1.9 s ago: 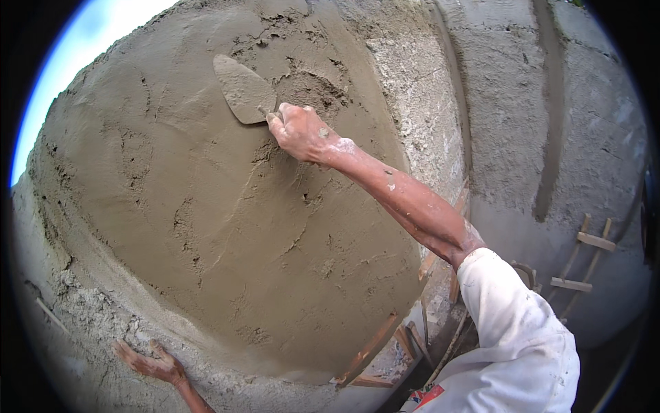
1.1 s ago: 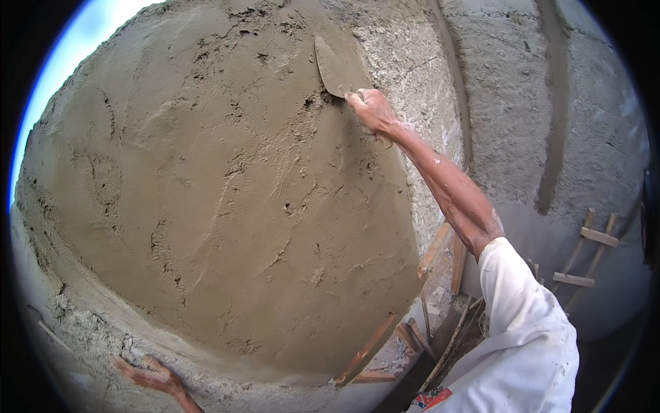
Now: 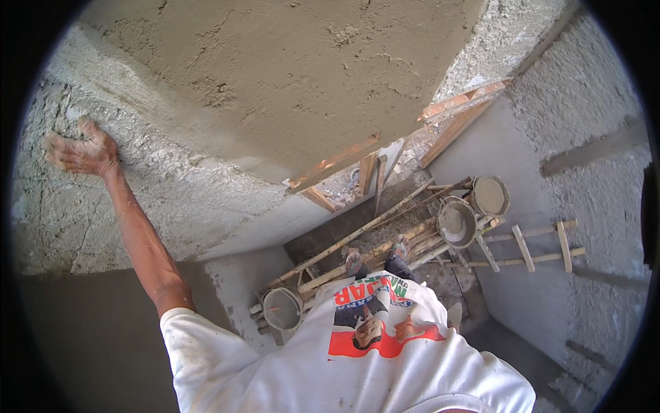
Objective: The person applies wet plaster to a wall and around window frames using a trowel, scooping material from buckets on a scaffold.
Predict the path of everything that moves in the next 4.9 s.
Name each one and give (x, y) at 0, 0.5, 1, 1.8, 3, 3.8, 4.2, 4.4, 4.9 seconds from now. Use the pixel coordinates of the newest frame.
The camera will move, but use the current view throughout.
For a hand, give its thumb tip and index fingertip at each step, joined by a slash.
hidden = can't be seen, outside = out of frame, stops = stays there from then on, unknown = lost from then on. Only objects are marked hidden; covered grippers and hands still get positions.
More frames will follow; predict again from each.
pointed metal trowel with wooden handle: (455, 316) (445, 269) (459, 260) (463, 235) (459, 212) (414, 128) (420, 135) (427, 122) (413, 133)
left hand: (90, 113)/(54, 133) (114, 129)/(74, 146) (355, 292)/(351, 289) (352, 157)/(342, 143) (351, 135)/(344, 129) (352, 129)/(341, 127) (356, 127)/(346, 124) (359, 128)/(348, 126) (355, 127)/(343, 123)
right hand: (443, 313)/(445, 316) (439, 279)/(436, 287) (455, 275)/(457, 280) (463, 246)/(463, 247) (452, 225)/(450, 225) (401, 145)/(404, 138) (423, 140)/(418, 142) (418, 126)/(414, 131) (406, 143)/(402, 148)

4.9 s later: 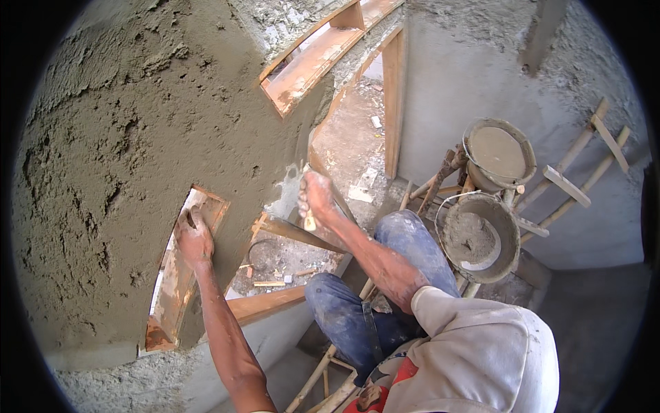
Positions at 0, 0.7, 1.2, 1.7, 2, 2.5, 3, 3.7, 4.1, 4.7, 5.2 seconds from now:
pointed metal trowel with wooden handle: (305, 148) (297, 177) (499, 220) (485, 231) (476, 252) (481, 246) (521, 151) (359, 137) (493, 210) (489, 253) (473, 246)
left hand: (193, 209)/(185, 212) (196, 203)/(188, 208) (187, 206)/(181, 206) (188, 204)/(181, 204) (188, 204)/(179, 204) (189, 204)/(182, 205) (196, 206)/(193, 211) (189, 212)/(183, 218) (179, 214)/(174, 216) (186, 206)/(180, 206) (188, 205)/(180, 207)
right hand: (306, 173)/(304, 187) (304, 199)/(303, 211) (513, 243)/(517, 239) (491, 250)/(498, 249) (486, 265)/(484, 260) (494, 269)/(497, 275) (503, 187)/(498, 176) (370, 166)/(366, 167) (508, 233)/(511, 231) (499, 270)/(503, 271) (488, 274)/(491, 277)

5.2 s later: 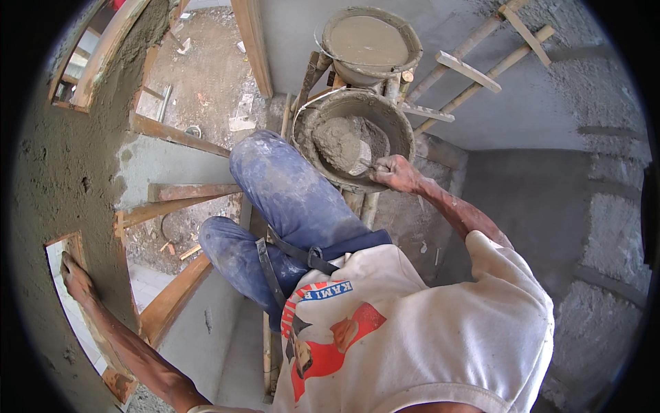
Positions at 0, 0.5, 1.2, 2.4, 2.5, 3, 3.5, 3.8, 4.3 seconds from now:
pointed metal trowel with wooden handle: (349, 151) (322, 72) (168, 38) (142, 64) (133, 83) (201, 116) (378, 130) (365, 138) (352, 159)
left hand: (65, 252)/(64, 256) (66, 252)/(68, 256) (70, 274)/(71, 277) (70, 269)/(72, 275) (69, 266)/(69, 272) (68, 253)/(67, 257) stops
right hand: (377, 177)/(382, 179) (340, 116)/(329, 114) (169, 80)/(175, 74) (151, 80)/(157, 89) (143, 99)/(148, 106) (230, 142)/(232, 148) (393, 135)/(396, 133) (378, 157)/(385, 155) (370, 171)/(374, 172)

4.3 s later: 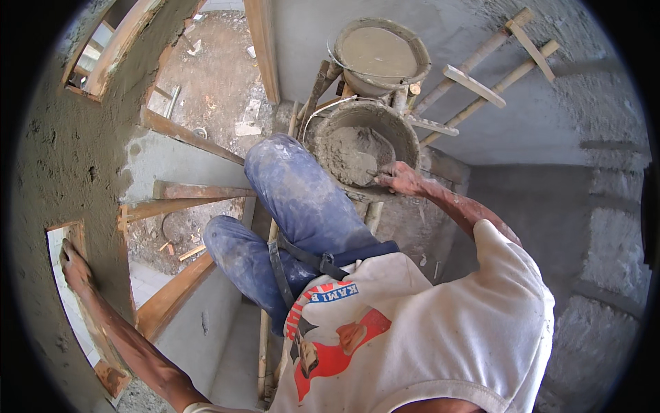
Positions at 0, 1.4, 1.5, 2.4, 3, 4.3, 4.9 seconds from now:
pointed metal trowel with wooden handle: (361, 168) (191, 14) (212, 33) outside (193, 23) (214, 47) (377, 132)
left hand: (65, 239)/(64, 243) (69, 267)/(70, 272) (71, 263)/(70, 270) (73, 254)/(73, 259) (67, 250)/(66, 254) (67, 249)/(66, 256) (62, 241)/(62, 242)
right hand: (378, 181)/(382, 182) (189, 50)/(192, 46) (202, 70)/(203, 71) outside/(212, 4) (199, 38)/(201, 50) (231, 77)/(232, 81) (394, 143)/(396, 142)

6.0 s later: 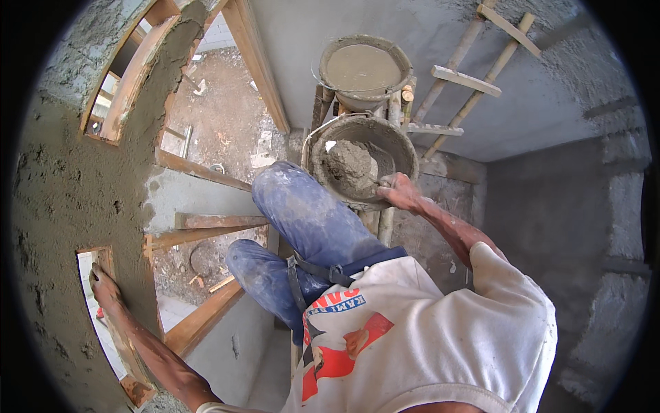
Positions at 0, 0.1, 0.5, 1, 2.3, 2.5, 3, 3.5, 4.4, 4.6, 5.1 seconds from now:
pointed metal trowel with wooden handle: (356, 168) (354, 159) (395, 34) (92, 71) (376, 164) (371, 180) (361, 166) outside (111, 112) (91, 89) (129, 24)
left hand: (95, 262)/(93, 268) (98, 256)/(96, 264) (96, 257)/(94, 265) (103, 253)/(108, 263) (92, 269)/(91, 271) (94, 263)/(93, 266) (95, 259)/(94, 266) (94, 262)/(94, 268) (98, 264)/(100, 272) stops
right hand: (376, 192)/(387, 194) (375, 186)/(378, 189) (392, 99)/(376, 82) (130, 132)/(131, 113) (405, 179)/(409, 178) (395, 194)/(395, 189) (382, 190)/(390, 192) (385, 53)/(376, 36) (134, 132)/(143, 124) (117, 97)/(125, 85) (138, 42)/(147, 45)

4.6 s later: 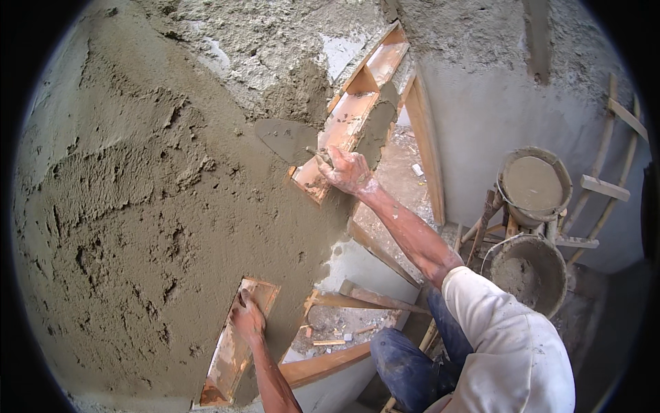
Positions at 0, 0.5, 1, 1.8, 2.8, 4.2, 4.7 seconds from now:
pointed metal trowel with wooden handle: (291, 141) (330, 92) (280, 152) (546, 265) (544, 280) (370, 366) outside
left hand: (244, 291)/(240, 294) (247, 290)/(242, 295) (243, 297)/(237, 303) (238, 286)/(231, 287) (485, 313)/(487, 308) unknown
right hand: (320, 162)/(329, 154) (342, 115)/(349, 120) (294, 183)/(303, 189) (565, 280)/(567, 277) (553, 310)/(558, 308) outside/(435, 412) unknown

